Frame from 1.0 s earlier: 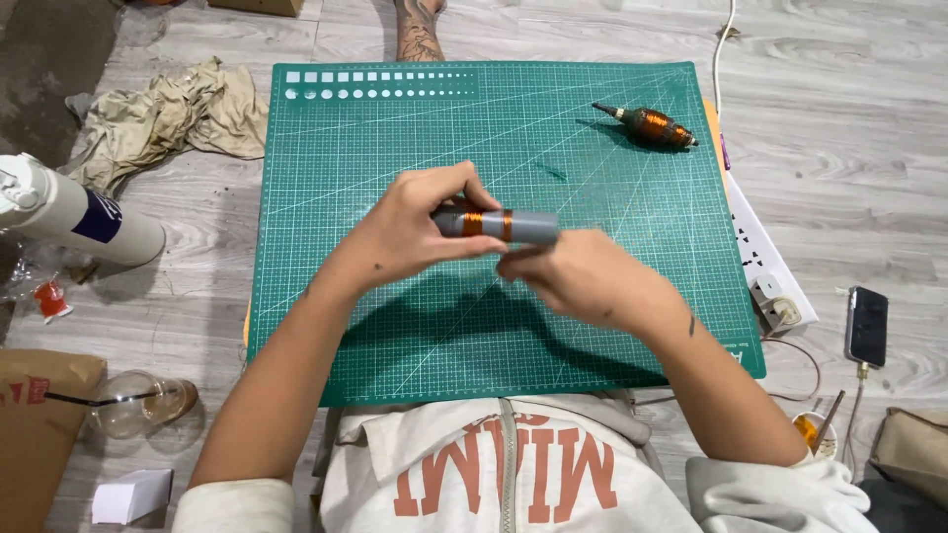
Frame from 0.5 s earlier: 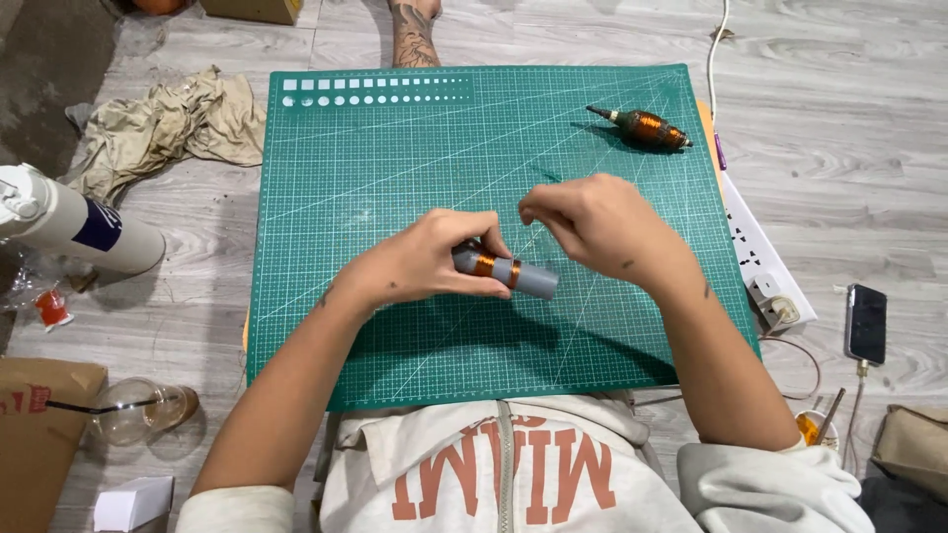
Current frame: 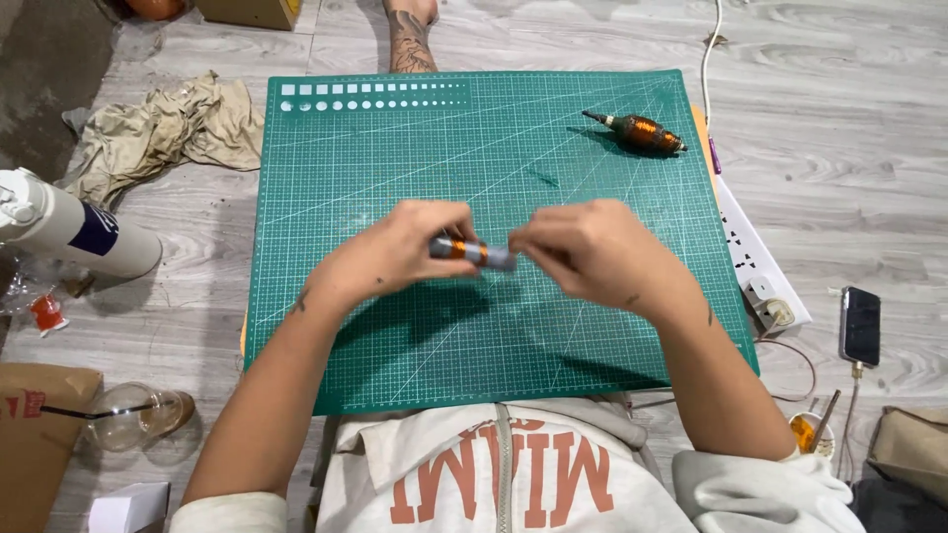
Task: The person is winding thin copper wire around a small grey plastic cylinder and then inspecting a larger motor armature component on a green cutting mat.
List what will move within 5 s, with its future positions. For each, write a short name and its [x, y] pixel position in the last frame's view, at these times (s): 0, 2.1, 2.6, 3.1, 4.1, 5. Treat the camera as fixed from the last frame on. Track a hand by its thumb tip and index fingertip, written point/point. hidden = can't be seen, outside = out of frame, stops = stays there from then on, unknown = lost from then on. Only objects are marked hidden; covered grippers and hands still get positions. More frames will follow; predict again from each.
grey plastic cylinder with copper winding: [472, 253] hidden hidden hidden [448, 209] [461, 194]

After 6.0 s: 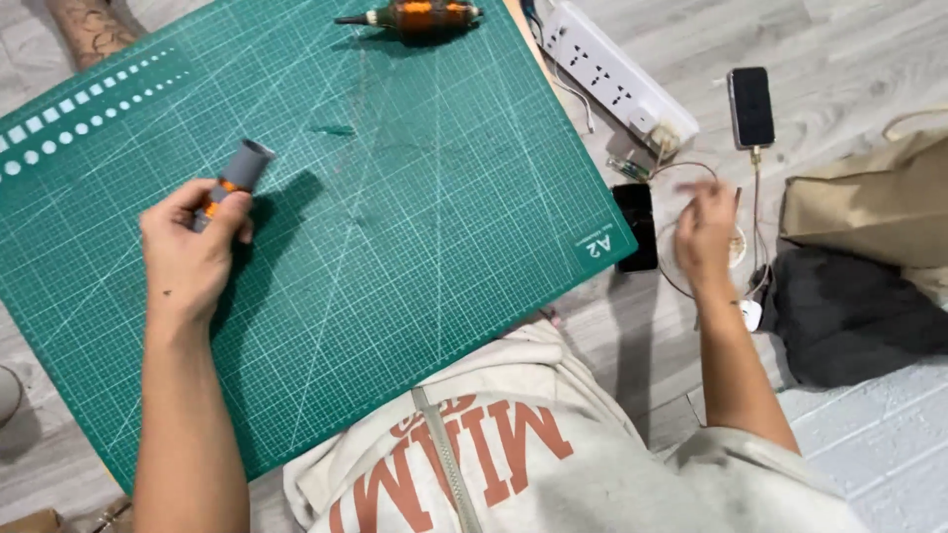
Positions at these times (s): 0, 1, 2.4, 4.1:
grey plastic cylinder with copper winding: [231, 184] [191, 188] [192, 189] [196, 249]
left hand: [238, 203]/[240, 198] [203, 201]/[209, 194] [202, 201]/[206, 196] [202, 268]/[189, 237]
right hand: [689, 215]/[675, 193] [633, 268]/[641, 246] [632, 272]/[645, 247] unknown

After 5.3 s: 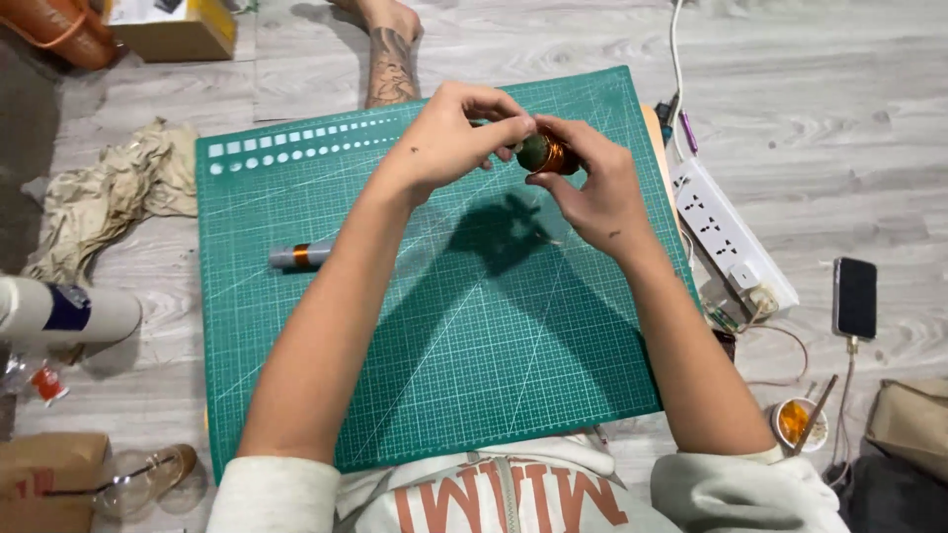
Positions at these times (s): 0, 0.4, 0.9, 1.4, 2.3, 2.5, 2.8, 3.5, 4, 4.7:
copper-wound motor armature: [545, 152] [490, 187] [480, 186] [473, 179] [470, 195] [465, 207] [426, 196] [456, 209] [489, 268] [448, 240]
left hand: [529, 127]/[530, 136] [484, 142]/[488, 153] [457, 167]/[464, 160] [468, 192]/[473, 153] [472, 207]/[483, 175] [469, 212]/[485, 176] [422, 201]/[454, 167] [442, 233]/[440, 196] [463, 278]/[473, 236] [425, 264]/[427, 220]
right hand: [534, 182]/[535, 118] [480, 214]/[515, 137] [471, 211]/[503, 160] [463, 200]/[501, 167] [497, 213]/[480, 166] [508, 191]/[487, 178] [499, 204]/[479, 208] [500, 278]/[500, 292] [523, 202]/[506, 212] [493, 284]/[488, 289]

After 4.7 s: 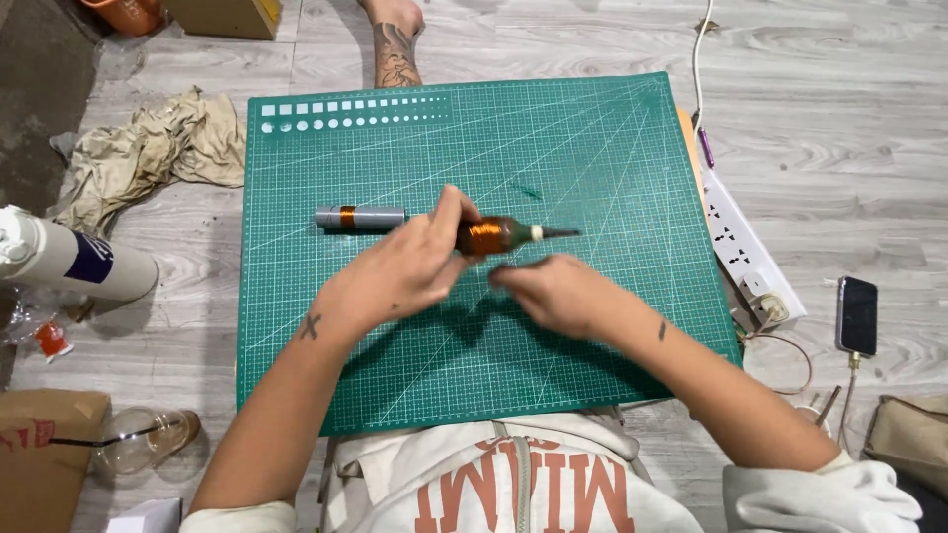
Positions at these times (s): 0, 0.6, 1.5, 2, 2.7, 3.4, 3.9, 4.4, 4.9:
copper-wound motor armature: [489, 235] [481, 268] [501, 313] [485, 264] [501, 313] [478, 248] [477, 229] [494, 266] [507, 303]
left hand: [462, 257]/[469, 215] [442, 271]/[462, 241] [458, 311]/[479, 280] [465, 287]/[476, 250] [462, 321]/[484, 283] [448, 271]/[465, 229] [452, 255]/[467, 215] [469, 279]/[481, 242] [475, 311]/[490, 273]
right hand: [521, 284]/[515, 289] [510, 296]/[496, 306] [529, 251]/[510, 259] [520, 294]/[506, 305] [524, 251]/[514, 257] [519, 315]/[505, 325] [514, 289]/[503, 298] [525, 269]/[515, 281] [533, 240]/[517, 251]

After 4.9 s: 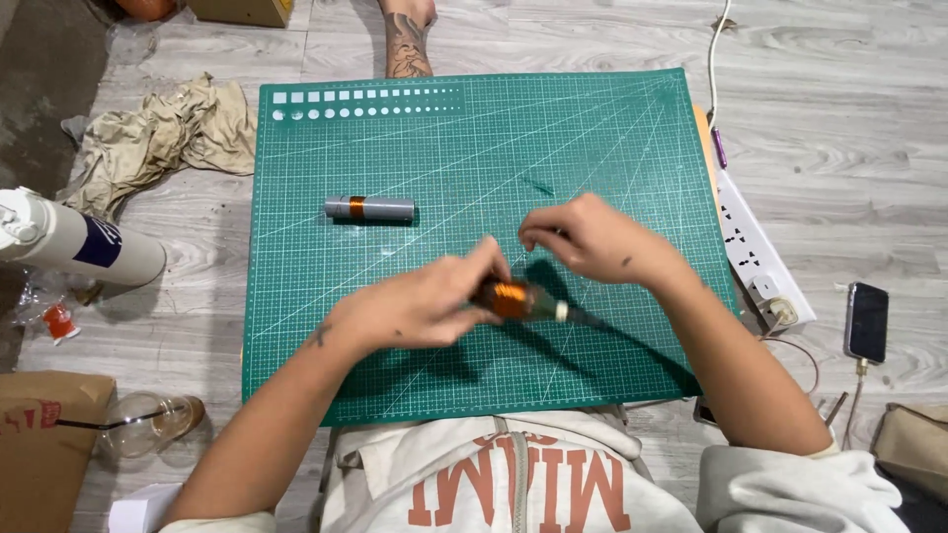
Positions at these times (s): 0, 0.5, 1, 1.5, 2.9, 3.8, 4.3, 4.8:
copper-wound motor armature: [512, 299] [507, 309] [503, 296] [456, 212] [503, 272] [536, 310] [490, 235] [470, 229]
left hand: [480, 307]/[496, 269] [473, 310]/[493, 277] [469, 302]/[490, 269] [458, 244]/[459, 198] [465, 284]/[480, 248] [504, 322]/[526, 276] [518, 268]/[519, 235] [512, 247]/[507, 235]
right hand: [540, 236]/[523, 247] [533, 244]/[522, 262] [526, 238]/[524, 255] [506, 259]/[503, 277] [521, 280]/[493, 282] [559, 247]/[550, 271] [555, 262]/[534, 256] [569, 237]/[551, 237]

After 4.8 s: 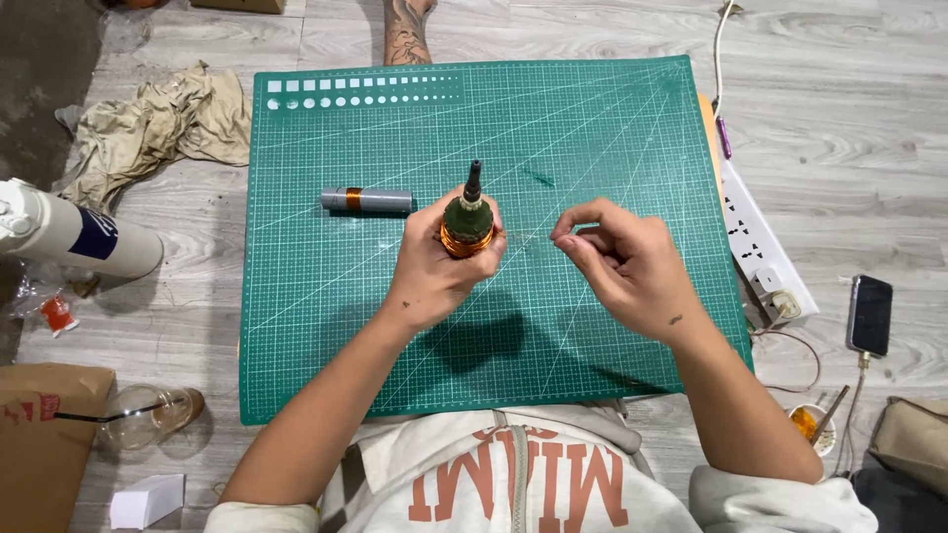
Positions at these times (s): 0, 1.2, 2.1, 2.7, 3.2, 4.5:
copper-wound motor armature: [467, 225] [454, 219] [466, 217] [463, 226] [457, 221] [485, 235]
left hand: [509, 243]/[504, 231] [497, 225]/[489, 228] [502, 225]/[498, 228] [501, 228]/[496, 229] [499, 227]/[493, 229] [522, 261]/[505, 247]
right hand: [569, 233]/[550, 233] [511, 243]/[512, 244] [535, 223]/[521, 229] [530, 226]/[526, 200] [534, 217]/[522, 207] [528, 253]/[534, 238]

